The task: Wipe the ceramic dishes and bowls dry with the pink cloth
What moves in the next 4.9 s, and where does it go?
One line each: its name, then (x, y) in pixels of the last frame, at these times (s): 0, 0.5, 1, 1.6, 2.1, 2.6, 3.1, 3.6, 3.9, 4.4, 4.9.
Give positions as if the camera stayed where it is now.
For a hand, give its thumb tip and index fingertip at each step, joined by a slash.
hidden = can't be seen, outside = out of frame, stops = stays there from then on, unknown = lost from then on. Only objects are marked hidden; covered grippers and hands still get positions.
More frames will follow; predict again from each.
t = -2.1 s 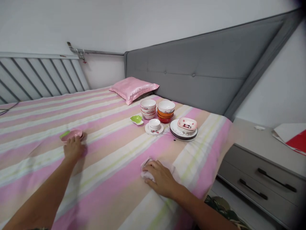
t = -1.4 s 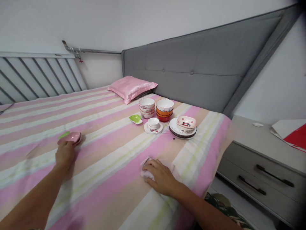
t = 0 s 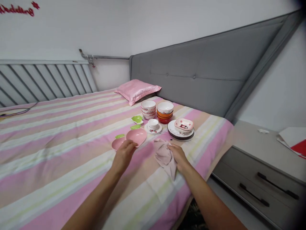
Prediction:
pink peach-shaped dish: (136, 136) (151, 149) (151, 150) (152, 153) (149, 149) (145, 145) (146, 147) stops
pale pink cloth: (165, 157) (172, 150) (175, 146) (153, 148) (157, 151) (158, 155) (169, 148) (167, 144) (168, 145) (166, 147) (165, 147)
left hand: (137, 147)/(139, 146) (152, 154)/(148, 148) (147, 153)/(147, 150) (151, 157)/(148, 151) (150, 152)/(145, 148) (143, 150)/(139, 147) stops
right hand: (167, 145)/(165, 147) (181, 136)/(178, 133) (188, 130)/(188, 124) (154, 150)/(149, 142) (159, 151)/(159, 145) (159, 152)/(159, 150) (177, 140)/(175, 139) (159, 153)/(165, 148) (166, 154)/(166, 152) (165, 147)/(167, 150) (165, 151)/(166, 153)

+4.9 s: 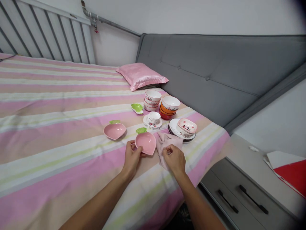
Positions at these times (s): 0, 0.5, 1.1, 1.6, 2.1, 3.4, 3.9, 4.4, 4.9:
pink peach-shaped dish: (146, 143) (146, 143) (149, 147) (150, 146) (148, 151) (145, 149) (146, 149) (140, 145) (132, 138)
pale pink cloth: (166, 145) (167, 145) (161, 141) (161, 146) (158, 147) (158, 145) (158, 144) (150, 148) (148, 149)
left hand: (143, 146)/(138, 142) (143, 146)/(139, 142) (147, 149)/(143, 145) (148, 149)/(144, 144) (154, 151)/(150, 144) (148, 146)/(146, 142) (146, 144)/(148, 145) (145, 145)/(143, 146) (138, 141)/(137, 141)
right hand: (165, 149)/(166, 152) (166, 150)/(165, 151) (156, 151)/(153, 152) (159, 150)/(164, 142) (154, 153)/(159, 141) (158, 151)/(155, 150) (150, 155)/(146, 156) (157, 155)/(153, 150) (157, 149)/(156, 149)

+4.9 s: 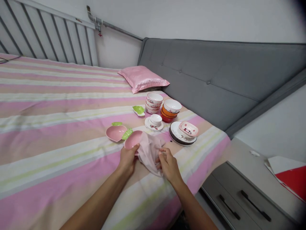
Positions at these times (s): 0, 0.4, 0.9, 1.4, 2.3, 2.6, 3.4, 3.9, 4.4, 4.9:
pink peach-shaped dish: (135, 141) (137, 141) (138, 142) (151, 153) (153, 165) (153, 165) (154, 152) (150, 162) (152, 164) (152, 167)
pale pink cloth: (151, 151) (152, 153) (158, 152) (160, 155) (159, 165) (158, 165) (158, 162) (159, 162) (158, 163) (160, 167)
left hand: (141, 143)/(139, 144) (143, 145)/(141, 145) (144, 146)/(141, 143) (151, 150)/(148, 146) (154, 151)/(156, 159) (152, 149)/(156, 157) (146, 148)/(150, 148) (150, 156)/(151, 153) (146, 160)/(148, 161) (149, 162)/(151, 164)
right hand: (160, 152)/(158, 151) (158, 158)/(161, 162) (176, 149)/(181, 144) (157, 154)/(158, 148) (161, 154)/(159, 151) (161, 153)/(157, 150) (158, 152)/(154, 153) (161, 155)/(156, 151) (163, 156)/(156, 145) (162, 157)/(153, 149)

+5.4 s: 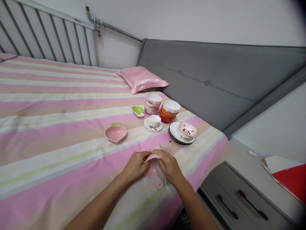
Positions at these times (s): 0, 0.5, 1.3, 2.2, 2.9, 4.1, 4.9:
pink peach-shaped dish: (152, 167) (153, 163) (152, 159) (156, 153) (157, 155) (153, 159) (150, 157)
pale pink cloth: (160, 169) (161, 171) (161, 171) (160, 170) (160, 171) (159, 164) (157, 161)
left hand: (149, 162)/(157, 160) (147, 161)/(157, 155) (145, 157)/(153, 151) (152, 155)/(152, 153) (154, 153)/(155, 153) (151, 151)/(154, 149) (146, 148)/(149, 145)
right hand: (160, 159)/(151, 152) (161, 155)/(154, 148) (161, 153)/(157, 146) (165, 149)/(161, 151) (164, 150)/(161, 146) (160, 154)/(158, 147) (160, 151)/(161, 147)

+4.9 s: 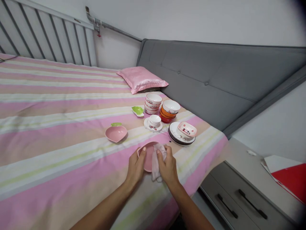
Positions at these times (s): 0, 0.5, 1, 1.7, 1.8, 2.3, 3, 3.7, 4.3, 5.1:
pink peach-shaped dish: (150, 157) (149, 155) (152, 163) (147, 166) (152, 159) (158, 149) (156, 156) (159, 149) (155, 151) (154, 162)
pale pink cloth: (157, 161) (158, 162) (159, 164) (156, 167) (157, 166) (158, 168) (160, 168) (159, 168) (159, 169) (163, 164)
right hand: (160, 151)/(161, 147) (161, 151)/(158, 152) (162, 152)/(160, 153) (156, 155)/(154, 156) (160, 152)/(158, 152) (160, 152)/(161, 148) (159, 153)/(160, 148) unknown

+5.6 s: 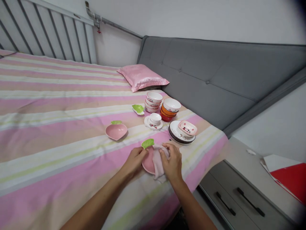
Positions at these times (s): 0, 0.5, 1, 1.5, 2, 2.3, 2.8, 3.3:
pink peach-shaped dish: (152, 160) (152, 160) (152, 164) (152, 167) (150, 164) (150, 160) (148, 154) (155, 151)
pale pink cloth: (159, 162) (159, 163) (158, 165) (158, 167) (157, 167) (156, 169) (153, 168) (159, 171)
left hand: (149, 152)/(151, 156) (148, 151)/(150, 156) (148, 153)/(148, 159) (149, 156)/(151, 160) (147, 153)/(145, 158) (146, 150)/(143, 157) (142, 148)/(141, 155) (149, 148)/(148, 138)
right hand: (163, 151)/(163, 146) (162, 150)/(163, 149) (161, 151)/(159, 145) (158, 152)/(156, 147) (159, 151)/(156, 149) (159, 151)/(156, 153) (156, 152)/(153, 158) (161, 149)/(158, 151)

